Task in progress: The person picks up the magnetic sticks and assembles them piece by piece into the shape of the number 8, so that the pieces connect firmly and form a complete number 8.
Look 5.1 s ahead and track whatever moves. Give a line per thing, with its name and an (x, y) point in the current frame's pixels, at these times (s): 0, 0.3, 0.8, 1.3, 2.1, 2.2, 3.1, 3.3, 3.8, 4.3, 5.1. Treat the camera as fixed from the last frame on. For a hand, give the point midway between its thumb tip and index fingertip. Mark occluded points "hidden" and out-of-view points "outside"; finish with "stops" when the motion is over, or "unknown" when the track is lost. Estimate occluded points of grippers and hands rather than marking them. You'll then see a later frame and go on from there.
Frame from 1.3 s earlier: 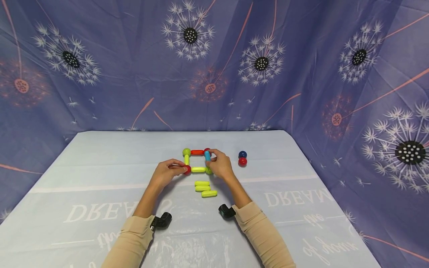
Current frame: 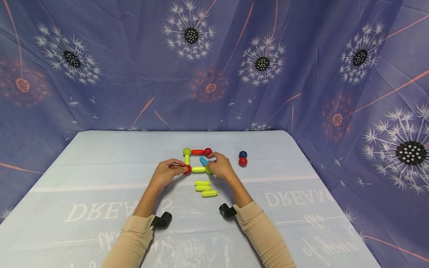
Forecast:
right hand: (206, 162) (204, 166) (205, 165) (205, 165) (206, 164) (205, 164) (206, 165) (205, 165) (205, 165) (205, 162) (199, 171)

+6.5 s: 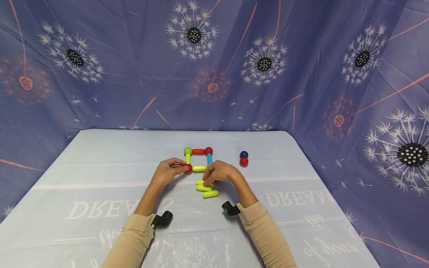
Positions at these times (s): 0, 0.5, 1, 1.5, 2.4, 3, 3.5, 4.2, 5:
yellow-green magnetic stick: (203, 182) (204, 182) (203, 183) (203, 182) (204, 181) (204, 179) (203, 176) (204, 170) (206, 166)
right hand: (203, 184) (206, 184) (207, 186) (207, 185) (207, 182) (206, 181) (205, 178) (206, 171) (207, 166)

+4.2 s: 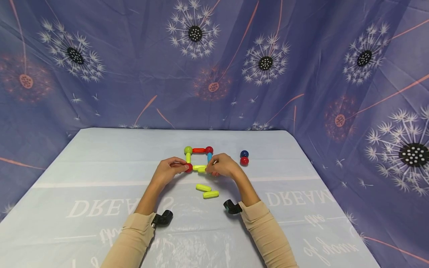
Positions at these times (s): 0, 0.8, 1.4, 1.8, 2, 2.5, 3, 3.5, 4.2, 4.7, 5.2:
yellow-green magnetic stick: (204, 169) (206, 165) (207, 163) (207, 163) (207, 163) (206, 164) (207, 164) (211, 162) (214, 160) (200, 165) (198, 166)
right hand: (206, 171) (207, 165) (208, 163) (207, 164) (207, 164) (207, 164) (208, 164) (212, 160) (213, 158) (201, 162) (198, 162)

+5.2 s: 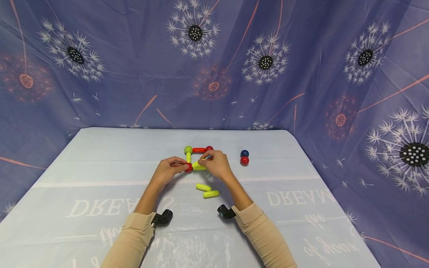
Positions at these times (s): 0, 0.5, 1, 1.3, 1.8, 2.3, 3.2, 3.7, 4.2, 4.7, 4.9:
yellow-green magnetic stick: (198, 165) (197, 165) (196, 167) (195, 171) (193, 174) (190, 176) stops
right hand: (199, 162) (198, 163) (197, 167) (196, 173) (194, 176) (190, 179) (187, 182) (189, 179) (210, 159) (227, 151) (234, 150)

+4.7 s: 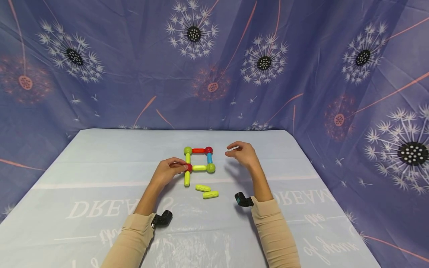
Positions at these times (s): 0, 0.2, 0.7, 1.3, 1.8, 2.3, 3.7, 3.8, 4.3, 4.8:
red magnetic ball: (244, 161) (244, 161) (244, 161) (244, 161) (244, 161) (239, 158) (193, 171) (191, 174) (186, 185) (186, 188)
right hand: (226, 151) (233, 150) (241, 152) (242, 158) (242, 159) (237, 157) (191, 174) (189, 177) (182, 189) (181, 192)

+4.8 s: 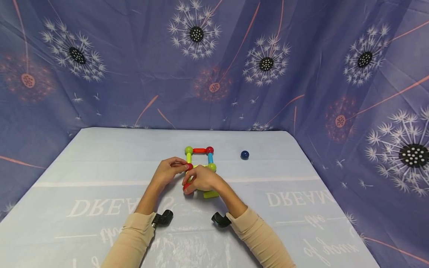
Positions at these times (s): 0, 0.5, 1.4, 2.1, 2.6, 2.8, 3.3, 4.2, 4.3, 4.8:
right hand: (183, 191) (183, 192) (182, 192) (183, 192) (183, 190) (183, 190) (185, 187) (201, 187) stops

